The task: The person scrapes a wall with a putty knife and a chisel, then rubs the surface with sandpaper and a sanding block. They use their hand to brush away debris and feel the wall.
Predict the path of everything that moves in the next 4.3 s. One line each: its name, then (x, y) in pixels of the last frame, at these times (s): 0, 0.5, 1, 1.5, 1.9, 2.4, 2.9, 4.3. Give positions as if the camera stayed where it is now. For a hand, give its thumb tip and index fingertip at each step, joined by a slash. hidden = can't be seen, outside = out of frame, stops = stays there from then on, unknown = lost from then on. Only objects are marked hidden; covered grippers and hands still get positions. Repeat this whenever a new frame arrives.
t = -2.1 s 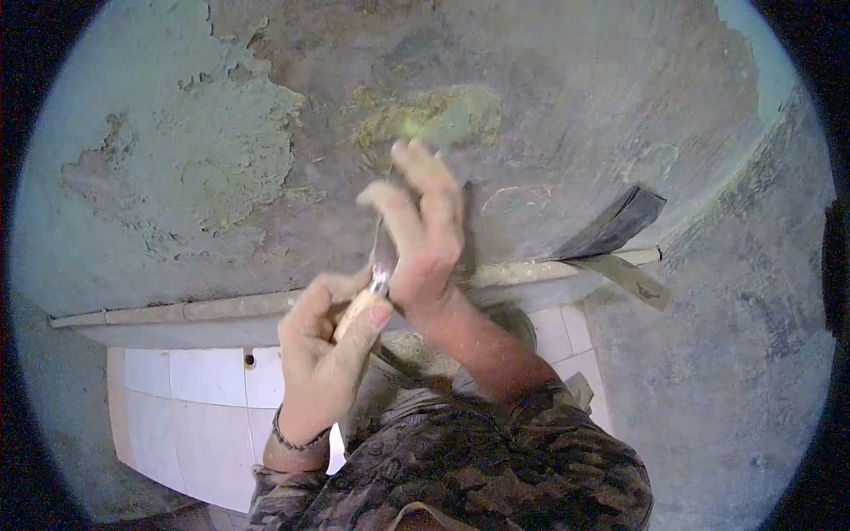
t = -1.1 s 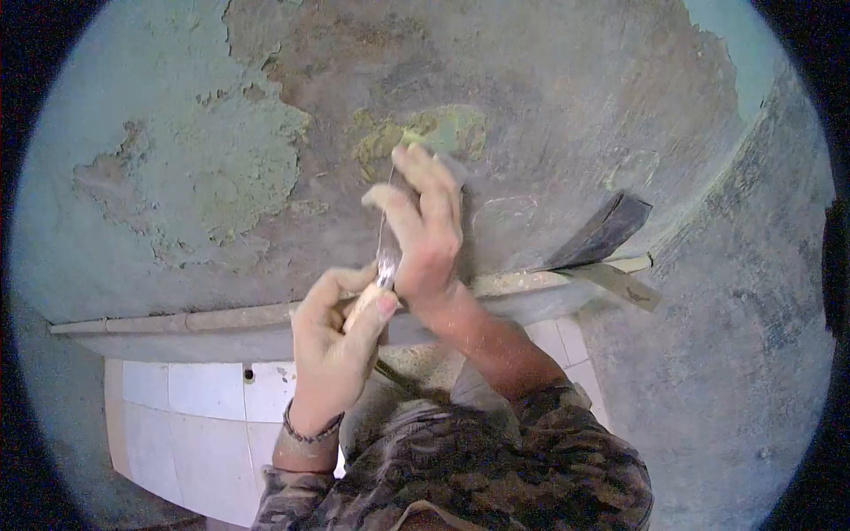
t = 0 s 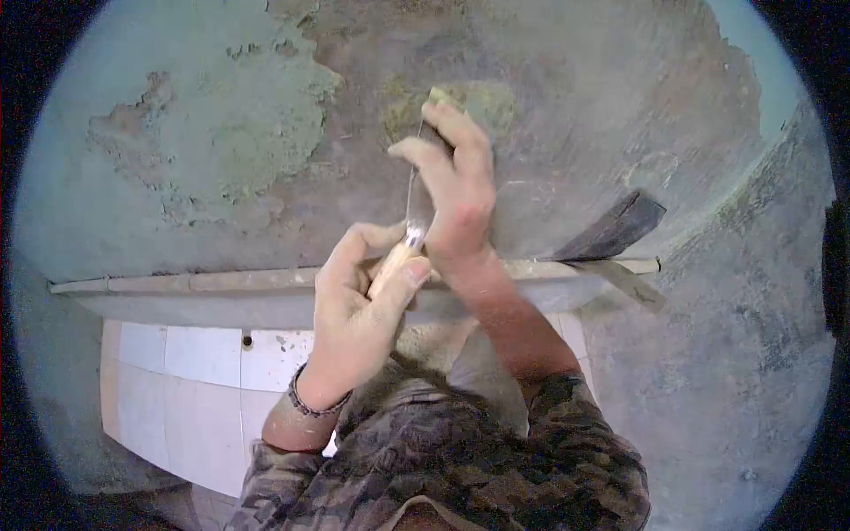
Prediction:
putty knife with wooden handle: (416, 228) (529, 305) (549, 332) (570, 330) (567, 291) (545, 274) (545, 266) (583, 280)
left hand: (421, 273)/(407, 248) (458, 282)/(445, 250) (461, 292)/(451, 295) (490, 162)/(477, 103) (468, 226)/(472, 190) (457, 246)/(465, 213) (425, 280)/(414, 254) (399, 284)/(406, 258)
right hand: (412, 177)/(408, 157) (478, 301)/(477, 282) (519, 324)/(512, 305) (548, 311)/(545, 295) (551, 276)/(541, 262) (533, 262)/(517, 253) (529, 260)/(519, 250) (562, 256)/(566, 241)

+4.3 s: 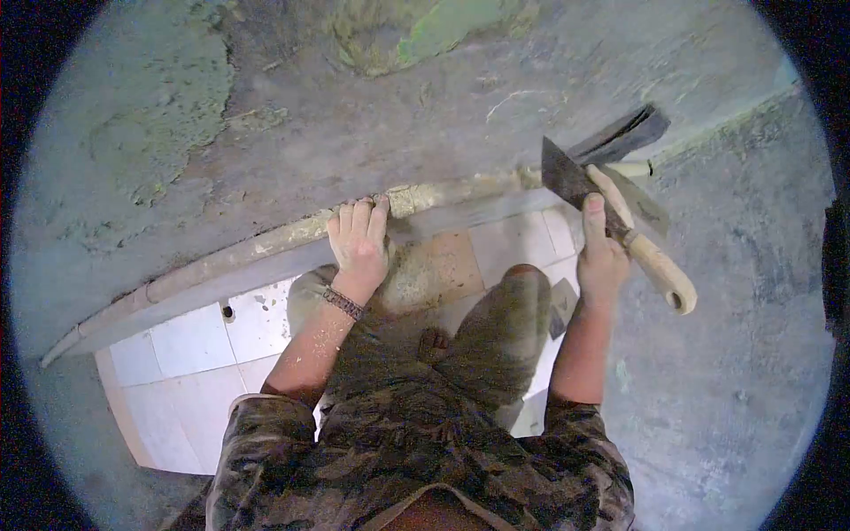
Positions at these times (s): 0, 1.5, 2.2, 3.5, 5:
putty knife with wooden handle: (614, 223) (332, 241) (330, 238) (357, 241) (366, 246)
left hand: (379, 230)/(383, 199) (318, 303)/(300, 266) (323, 302)/(302, 271) (342, 319)/(317, 290) (360, 305)/(335, 290)
right hand: (589, 195)/(589, 172) (340, 161)/(333, 99) (341, 146)/(333, 106) (351, 167)/(344, 126) (354, 164)/(360, 131)

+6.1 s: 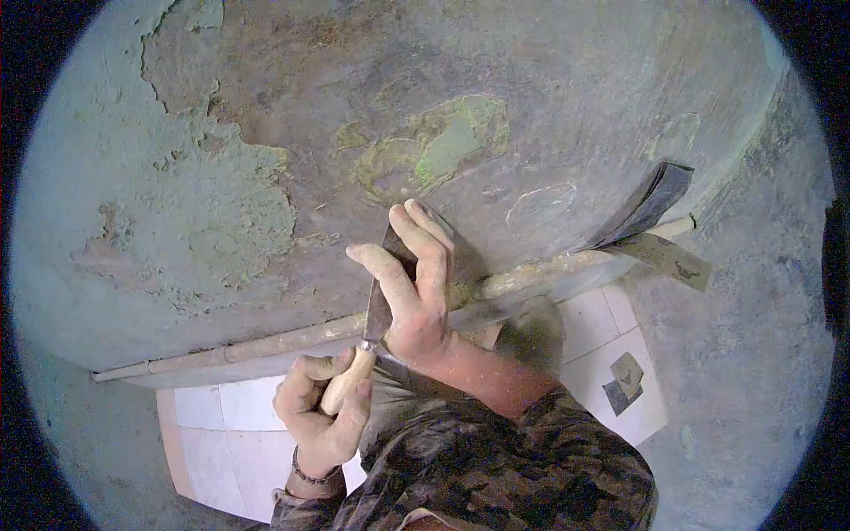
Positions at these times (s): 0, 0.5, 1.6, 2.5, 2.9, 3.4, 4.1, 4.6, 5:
putty knife with wooden handle: (373, 332) (381, 333) (392, 316) (387, 321) (392, 315) (392, 316) (380, 323) (384, 335) (390, 336)
left hand: (369, 373)/(347, 357) (380, 384)/(354, 365) (385, 373)/(361, 355) (388, 388)/(359, 376) (383, 370)/(358, 367) (382, 381)/(354, 371) (378, 371)/(350, 364) (395, 398)/(357, 378) (406, 399)/(366, 376)
right hand: (371, 269)/(365, 243) (375, 263)/(368, 239) (383, 239)/(382, 227) (369, 259)/(376, 233) (375, 258)/(384, 234) (378, 266)/(378, 246) (375, 269)/(378, 251) (377, 274)/(375, 258) (388, 261)/(384, 251)

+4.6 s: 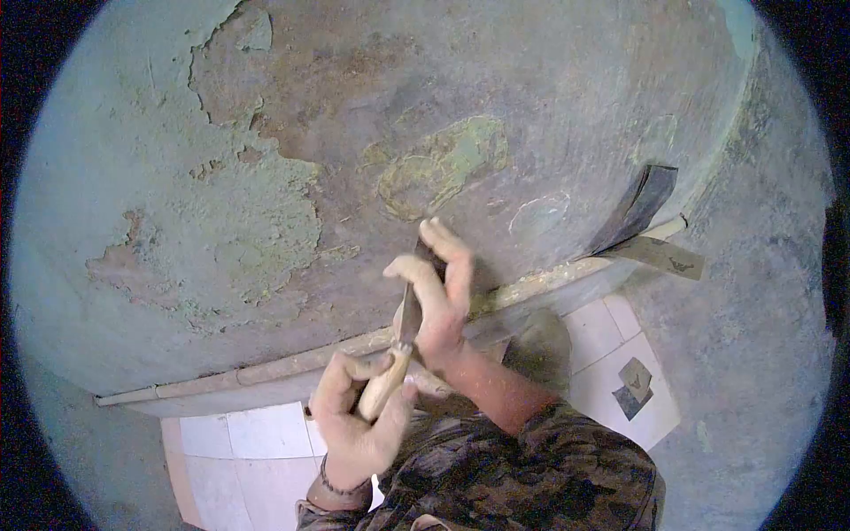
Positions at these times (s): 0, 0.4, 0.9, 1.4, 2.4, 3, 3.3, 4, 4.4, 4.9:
putty knife with wooden handle: (406, 333) (413, 334) (416, 340) (426, 331) (436, 321) (450, 302) (444, 295) (434, 298) (416, 307) (403, 311)
left hand: (422, 388)/(383, 375) (433, 388)/(393, 371) (436, 392)/(401, 379) (444, 390)/(414, 372) (454, 376)/(418, 359) (466, 371)/(425, 350) (447, 362)/(412, 338) (441, 370)/(403, 348) (416, 354)/(384, 340) (396, 349)/(372, 344)
right hand: (397, 280)/(394, 265) (406, 268)/(403, 259) (402, 272)/(399, 261) (419, 261)/(412, 255) (420, 253)/(423, 235) (441, 238)/(433, 222) (439, 232)/(429, 216) (418, 231)/(415, 213) (422, 227)/(414, 207) (404, 240)/(403, 217)

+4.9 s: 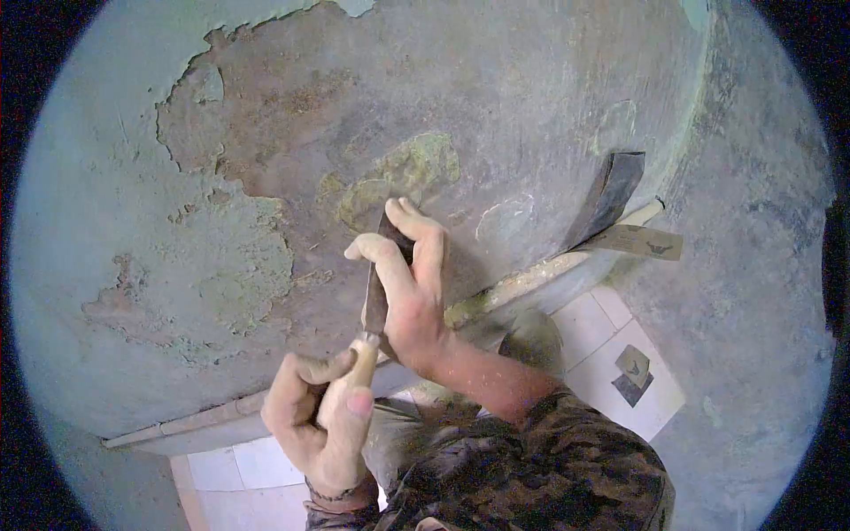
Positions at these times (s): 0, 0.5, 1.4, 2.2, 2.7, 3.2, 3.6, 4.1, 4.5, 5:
putty knife with wooden handle: (371, 327) (388, 326) (530, 279) (538, 233) (542, 239) (556, 233) (532, 242) (555, 227) (539, 240) (584, 210)
left hand: (361, 361)/(344, 360) (393, 374)/(364, 371) (379, 285)/(352, 251) (393, 235)/(347, 194) (394, 238)/(354, 197) stops
right hand: (368, 260)/(364, 239) (369, 267)/(369, 244) (462, 247)/(464, 219) (453, 213)/(452, 190) (459, 217)/(459, 193) (464, 217)/(464, 194) (453, 221)/(448, 201) (445, 225)/(441, 206) (452, 227)/(445, 205) (481, 190)/(484, 169)

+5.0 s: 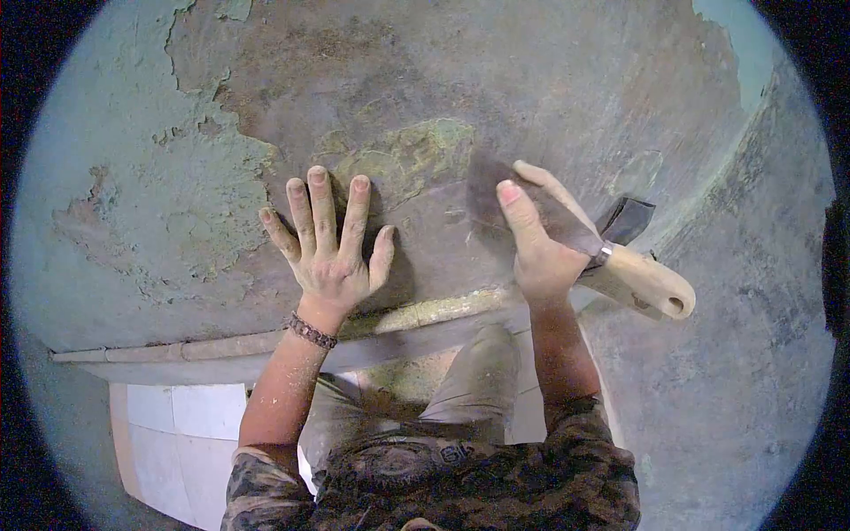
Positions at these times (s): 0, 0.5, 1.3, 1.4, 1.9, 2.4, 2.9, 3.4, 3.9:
putty knife with wooden handle: (591, 248) (553, 251) (419, 330) (415, 324) (375, 322) (371, 324) (371, 320) (372, 326) (352, 337)
left hand: (385, 226)/(362, 175) (381, 231)/(386, 189) (376, 272)/(378, 231) (384, 300)/(380, 267) (369, 363)/(360, 333) (366, 362)/(356, 329) (367, 358)/(357, 325) (366, 369)/(356, 337) (360, 385)/(346, 353)
right hand: (491, 196)/(500, 175) (465, 207)/(471, 183) (418, 273)/(402, 231) (408, 282)/(394, 235) (391, 266)/(388, 229) (384, 258)/(390, 225) (381, 253)/(394, 218) (374, 261)/(377, 226) (341, 290)/(327, 255)

